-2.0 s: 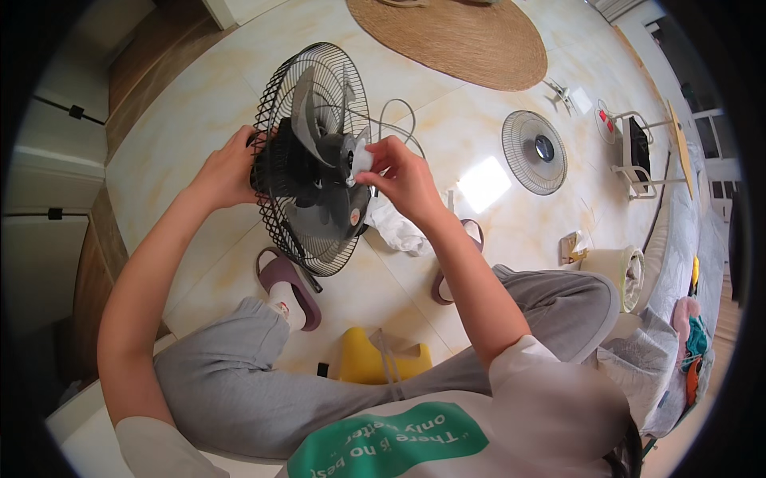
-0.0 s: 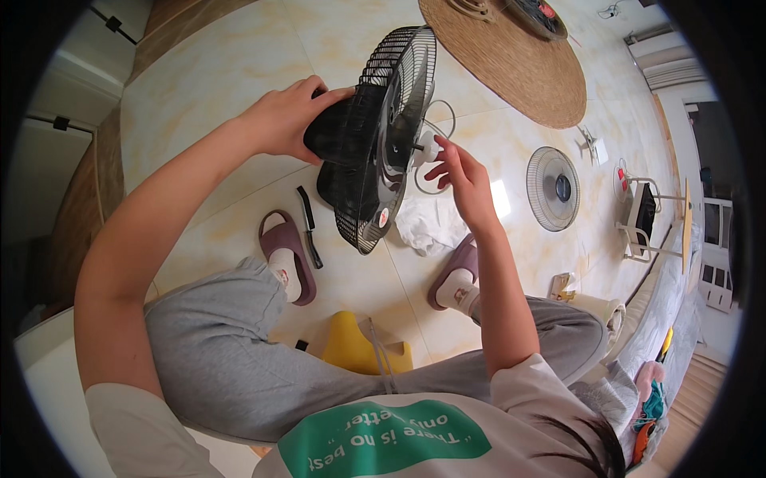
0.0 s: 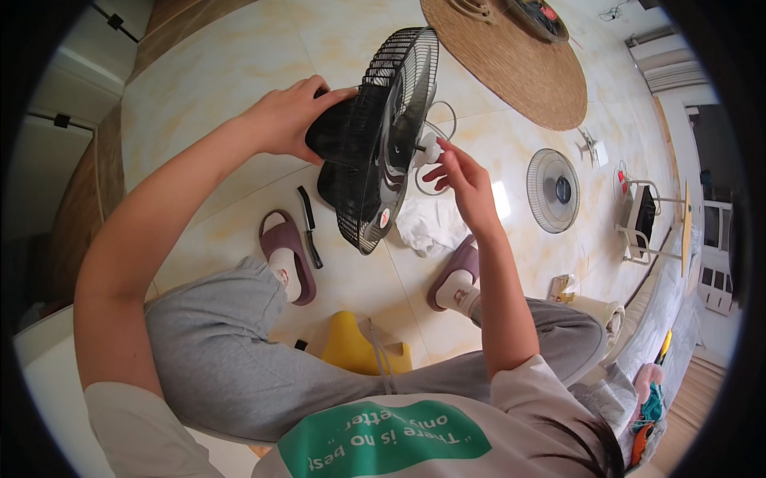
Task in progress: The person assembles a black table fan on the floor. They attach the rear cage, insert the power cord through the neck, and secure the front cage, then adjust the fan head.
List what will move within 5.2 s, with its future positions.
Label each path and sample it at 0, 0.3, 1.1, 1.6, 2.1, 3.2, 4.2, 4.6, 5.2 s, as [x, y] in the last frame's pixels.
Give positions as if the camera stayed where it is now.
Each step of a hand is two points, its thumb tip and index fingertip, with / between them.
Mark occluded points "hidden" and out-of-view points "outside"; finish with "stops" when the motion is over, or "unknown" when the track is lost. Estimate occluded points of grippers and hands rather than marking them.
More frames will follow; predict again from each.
white plastic blade cap: [430, 148] [432, 149] [433, 149] [430, 149] [429, 147] [431, 147] [435, 226] [449, 212] [431, 152]
left hand: [313, 156]/[353, 91] [313, 157]/[355, 91] [313, 157]/[355, 92] [312, 156]/[356, 91] [313, 156]/[355, 92] [312, 155]/[355, 92] [308, 154]/[343, 92] [296, 150]/[332, 111] [304, 154]/[334, 100]
right hand: [436, 153]/[434, 142] [429, 158]/[432, 145] [431, 159]/[438, 140] [429, 156]/[433, 142] [436, 130]/[431, 166] [433, 152]/[433, 150] [429, 233]/[436, 218] [445, 217]/[456, 203] [427, 158]/[444, 136]

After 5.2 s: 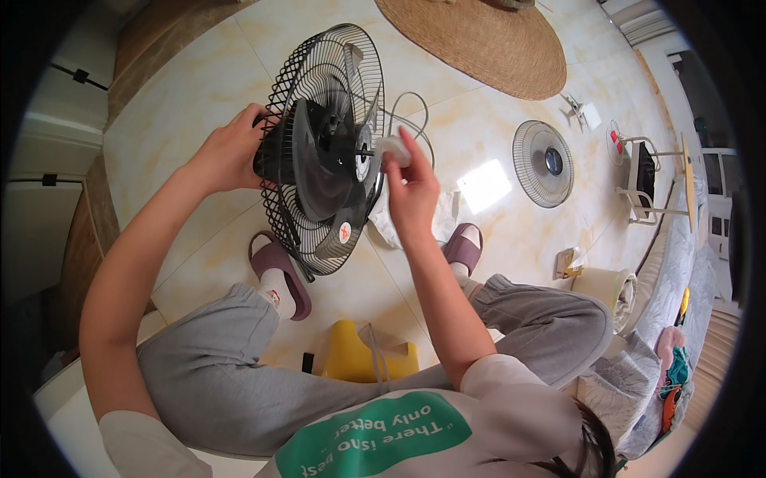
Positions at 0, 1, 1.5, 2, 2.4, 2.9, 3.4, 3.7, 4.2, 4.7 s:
left hand: [265, 180]/[282, 121] [272, 182]/[289, 113] [271, 182]/[288, 113] [271, 180]/[288, 111] [271, 181]/[289, 112] stops
right hand: [389, 159]/[403, 132] [381, 164]/[390, 138] [398, 173]/[409, 130] [385, 165]/[388, 140] [382, 160]/[392, 134] [389, 159]/[390, 141] [383, 150]/[392, 143] [387, 151]/[390, 146] [384, 157]/[390, 147] [387, 166]/[392, 143]

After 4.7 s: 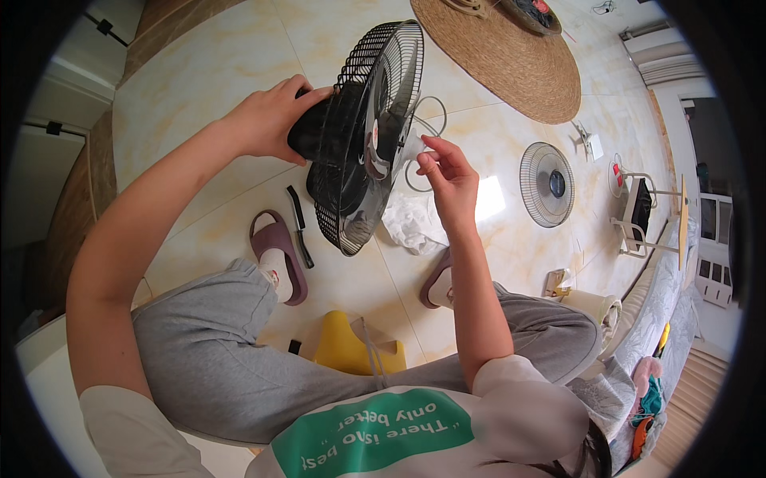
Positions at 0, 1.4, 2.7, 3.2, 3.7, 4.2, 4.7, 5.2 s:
right hand: [414, 161]/[421, 140] [413, 159]/[424, 135] [405, 163]/[422, 134] [414, 156]/[427, 135] [417, 157]/[427, 144] [415, 158]/[424, 143] [407, 166]/[433, 130] [405, 132]/[405, 157]

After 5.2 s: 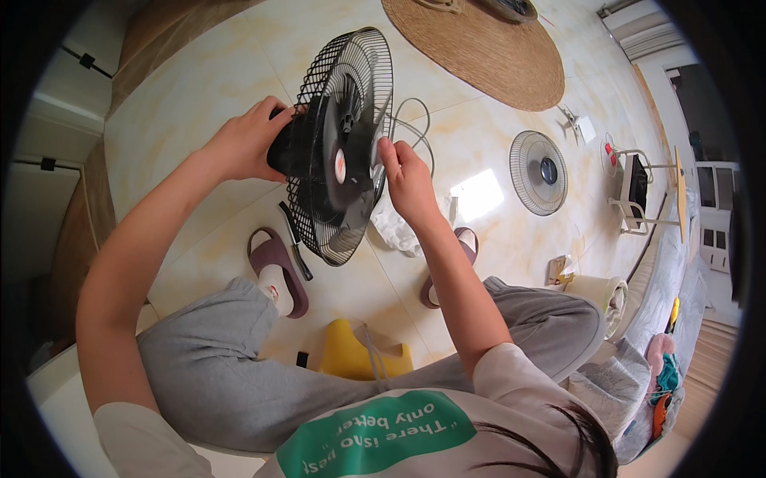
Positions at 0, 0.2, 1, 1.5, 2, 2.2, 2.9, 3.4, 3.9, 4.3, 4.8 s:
black table fan: [330, 146] [332, 147] [327, 144] [330, 138] [332, 139] [333, 140] [330, 139] [331, 140] [332, 139] [372, 166] [340, 152]
white plastic blade cap: [381, 151] [379, 154] [371, 153] [360, 144] [363, 149] [371, 151] [365, 148] [362, 147] [365, 144] [373, 157] [373, 157]
left hand: [278, 174]/[301, 110] [276, 172]/[298, 112] [297, 101]/[323, 48] [329, 172]/[332, 152] [334, 172]/[335, 157] [332, 172]/[334, 156] [330, 173]/[329, 160] [335, 173]/[334, 162] [334, 174]/[333, 160] [337, 57]/[351, 1] [289, 60]/[272, 27]
right hand: [382, 139]/[386, 163] [380, 166]/[387, 146] [367, 164]/[377, 147] [364, 134]/[366, 157] [371, 147]/[379, 141] [369, 152]/[379, 140] [365, 152]/[376, 143] [363, 147]/[370, 148] [366, 147]/[379, 143] [358, 241]/[352, 216] [450, 244]/[449, 243]

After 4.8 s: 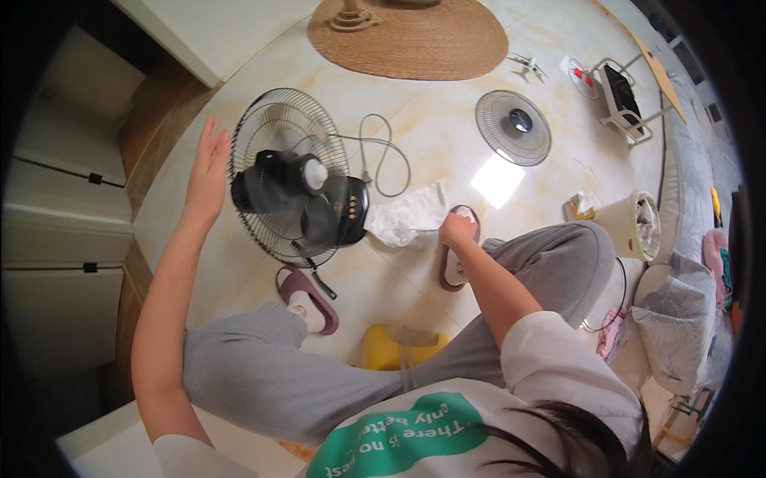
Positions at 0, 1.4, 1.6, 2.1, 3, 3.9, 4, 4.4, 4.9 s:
black table fan: [291, 182] [270, 204] [273, 202] [274, 202] [276, 195] [288, 180] [286, 183] [282, 183] [278, 178]
round wire front fan cage: [513, 128] [511, 125] [509, 121] [504, 113] [488, 176] [510, 119] [508, 102] [359, 172] [299, 176]
left hand: [225, 138]/[212, 119] [180, 149]/[174, 146] [182, 144]/[175, 145] [187, 150]/[176, 143] [143, 194]/[140, 190] [262, 238]/[235, 227] [257, 232]/[237, 220] [249, 237]/[233, 215] [287, 232]/[240, 220]
right hand: [449, 226]/[450, 226] [534, 162]/[540, 167] [523, 155]/[535, 155] [497, 159]/[524, 144] [525, 154]/[528, 165] [585, 100]/[581, 116] [592, 77]/[588, 88] [437, 64]/[449, 83] [358, 79]/[371, 96]

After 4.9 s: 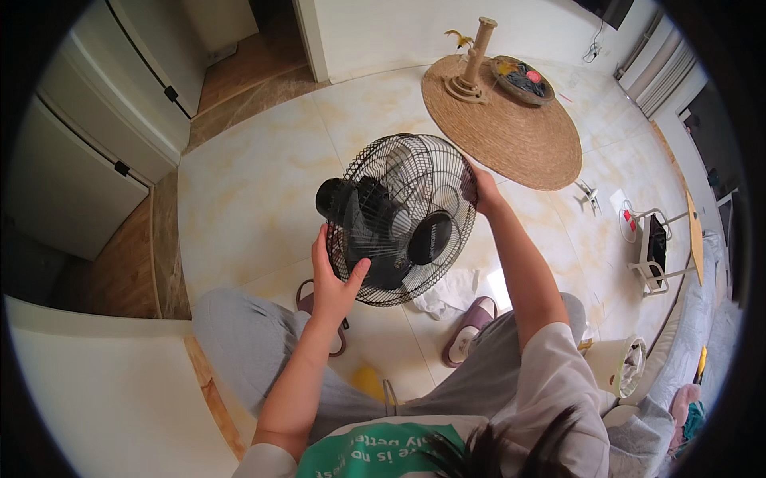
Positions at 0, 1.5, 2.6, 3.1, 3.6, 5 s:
black table fan: [376, 209] [369, 209] [366, 209] [366, 210] [377, 216] [432, 237]
round wire front fan cage: [405, 221] [390, 214] [384, 213] [383, 214] [388, 220] [456, 301]
thin black cage rim ring: [583, 401] [583, 401] [583, 401] [583, 401] [583, 401] [556, 417]
left hand: [362, 259]/[322, 226] [377, 257]/[325, 232] [381, 251]/[328, 224] [380, 245]/[324, 222] [357, 248]/[308, 226] [431, 316]/[420, 313]
right hand: [465, 156]/[469, 176] [438, 155]/[428, 163] [433, 147]/[414, 160] [431, 151]/[413, 159] [440, 165]/[424, 168] [526, 418]/[533, 419]

